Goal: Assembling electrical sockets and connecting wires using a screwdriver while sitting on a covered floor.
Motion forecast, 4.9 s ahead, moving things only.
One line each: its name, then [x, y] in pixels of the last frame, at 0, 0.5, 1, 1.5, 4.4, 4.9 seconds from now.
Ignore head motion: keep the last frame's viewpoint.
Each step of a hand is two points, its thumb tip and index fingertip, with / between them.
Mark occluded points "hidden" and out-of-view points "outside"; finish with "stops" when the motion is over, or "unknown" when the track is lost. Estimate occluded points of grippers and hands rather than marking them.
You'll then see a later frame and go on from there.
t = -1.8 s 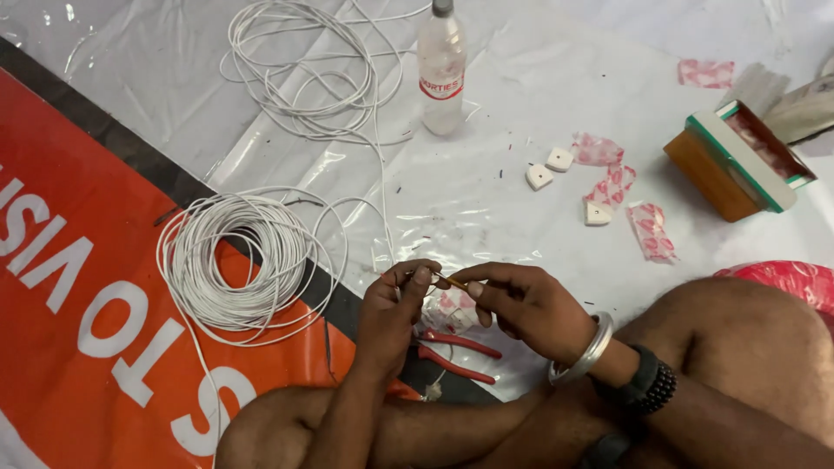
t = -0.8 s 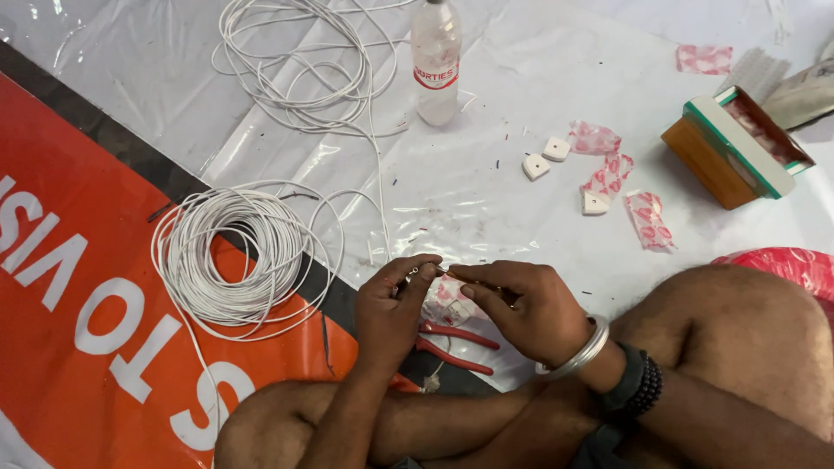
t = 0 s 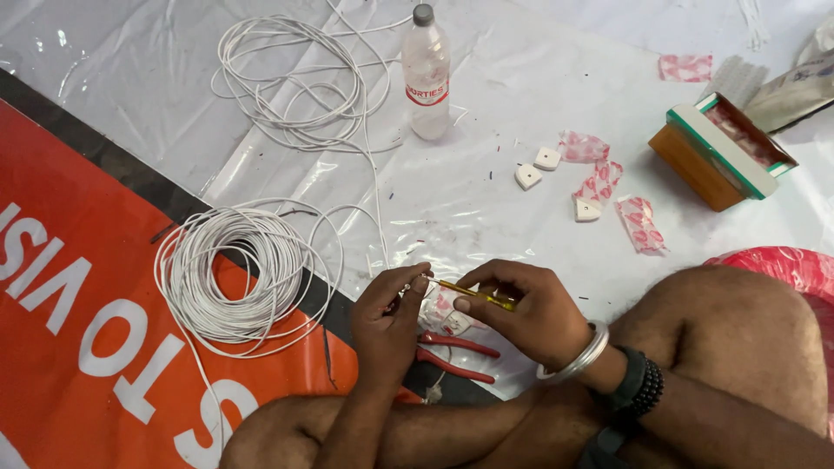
yellow-handled screwdriver: [480, 296] [460, 290] [464, 292] [467, 291] hidden hidden
right hand: [462, 301]/[463, 290] [480, 293]/[468, 301] [484, 287]/[474, 302] [480, 293]/[467, 297] unknown

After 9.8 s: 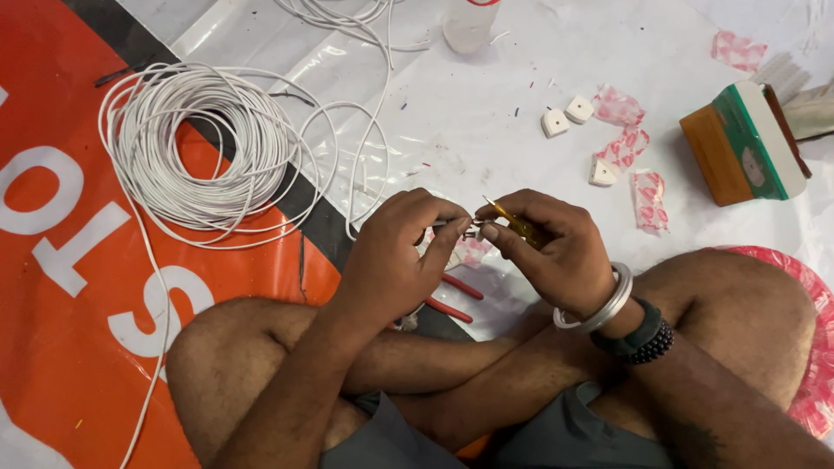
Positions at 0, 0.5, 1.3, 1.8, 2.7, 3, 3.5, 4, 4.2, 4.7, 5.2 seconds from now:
yellow-handled screwdriver: [516, 224] [516, 219] [529, 201] [557, 201] [552, 210] [547, 206] [548, 204] [538, 204] [535, 202] [534, 199] [526, 200]
white electrical cable with stripped end: [439, 224] [437, 223] [431, 226] [433, 225] [432, 227] [429, 230] [431, 230] [428, 240] [430, 242] [429, 235] [427, 235]
small metal plug pin: [477, 224] [475, 217] [463, 213] [465, 212] [463, 216] stops
right hand: [486, 234]/[484, 217] [484, 229]/[480, 214] [535, 206]/[531, 192] [549, 206]/[588, 176] [535, 218]/[568, 183] [535, 217]/[568, 177] [535, 216]/[566, 177] [520, 214]/[542, 164] [519, 210]/[539, 158] [518, 211]/[536, 162] [514, 211]/[534, 155]

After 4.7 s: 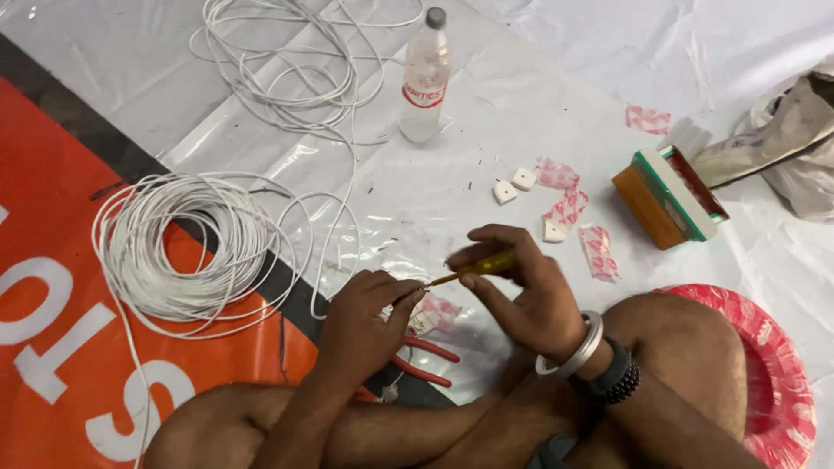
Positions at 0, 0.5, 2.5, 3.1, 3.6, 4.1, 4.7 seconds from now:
white electrical cable with stripped end: [395, 302] [393, 302] hidden hidden hidden [346, 197] [354, 205]
small metal plug pin: [425, 285] [422, 287] hidden hidden hidden [351, 177] [361, 183]

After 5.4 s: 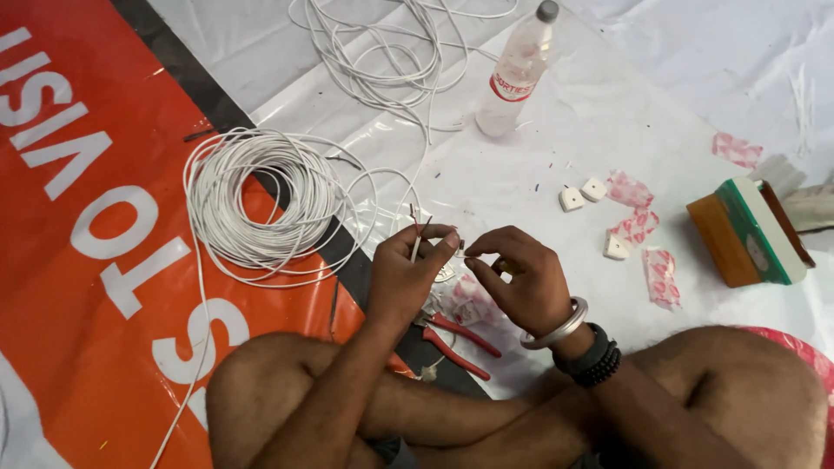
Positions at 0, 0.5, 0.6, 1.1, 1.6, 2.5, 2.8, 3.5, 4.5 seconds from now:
yellow-handled screwdriver: hidden [512, 267] [513, 265] [520, 265] [518, 268] [524, 261] [529, 263] stops
white electrical cable with stripped end: [416, 248] [417, 251] [420, 254] [429, 251] [442, 247] [434, 257] [426, 242] [436, 259] [449, 258]
small metal plug pin: [413, 211] [414, 217] [418, 220] [432, 215] [450, 218] [442, 217] [428, 211] [471, 236] [489, 235]
small metal plug pin: [461, 246] [463, 255] [463, 257] [472, 249] [471, 253] [481, 246] [482, 246] [488, 254] [491, 254]
left hand: [453, 241]/[452, 239] [456, 246]/[457, 244] [461, 249]/[462, 245] [460, 242]/[463, 244] [461, 235]/[458, 257] [470, 252]/[462, 242] [440, 239]/[444, 245] [462, 255]/[456, 260] [479, 255]/[472, 260]
right hand: [472, 262]/[473, 248] [471, 261]/[481, 235] [469, 263]/[481, 235] [475, 256]/[480, 244] [473, 260]/[478, 248] [483, 254]/[482, 242] [487, 255]/[488, 242] [499, 249]/[488, 240] [503, 252]/[486, 225]

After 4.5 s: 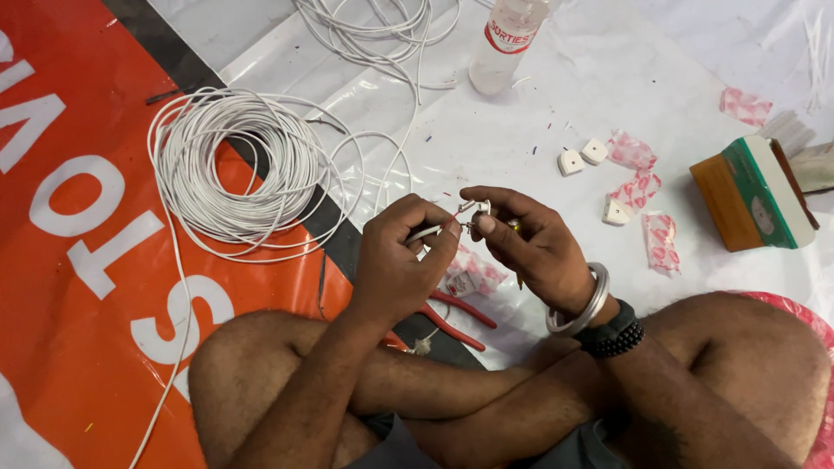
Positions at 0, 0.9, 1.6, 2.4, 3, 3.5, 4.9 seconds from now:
small metal plug pin: [467, 206] [464, 202] [459, 202] [457, 203] [464, 211] [463, 208] [452, 197]
left hand: [457, 228]/[450, 234] [456, 227]/[449, 228] [454, 226]/[450, 227] [452, 227]/[447, 228] [453, 232]/[452, 229] [454, 232]/[455, 231] [448, 217]/[447, 212]
right hand: [483, 223]/[464, 193] [475, 227]/[463, 195] [476, 224]/[461, 193] [474, 228]/[462, 195] [472, 230]/[462, 199] [476, 223]/[460, 197] [539, 179]/[524, 154]

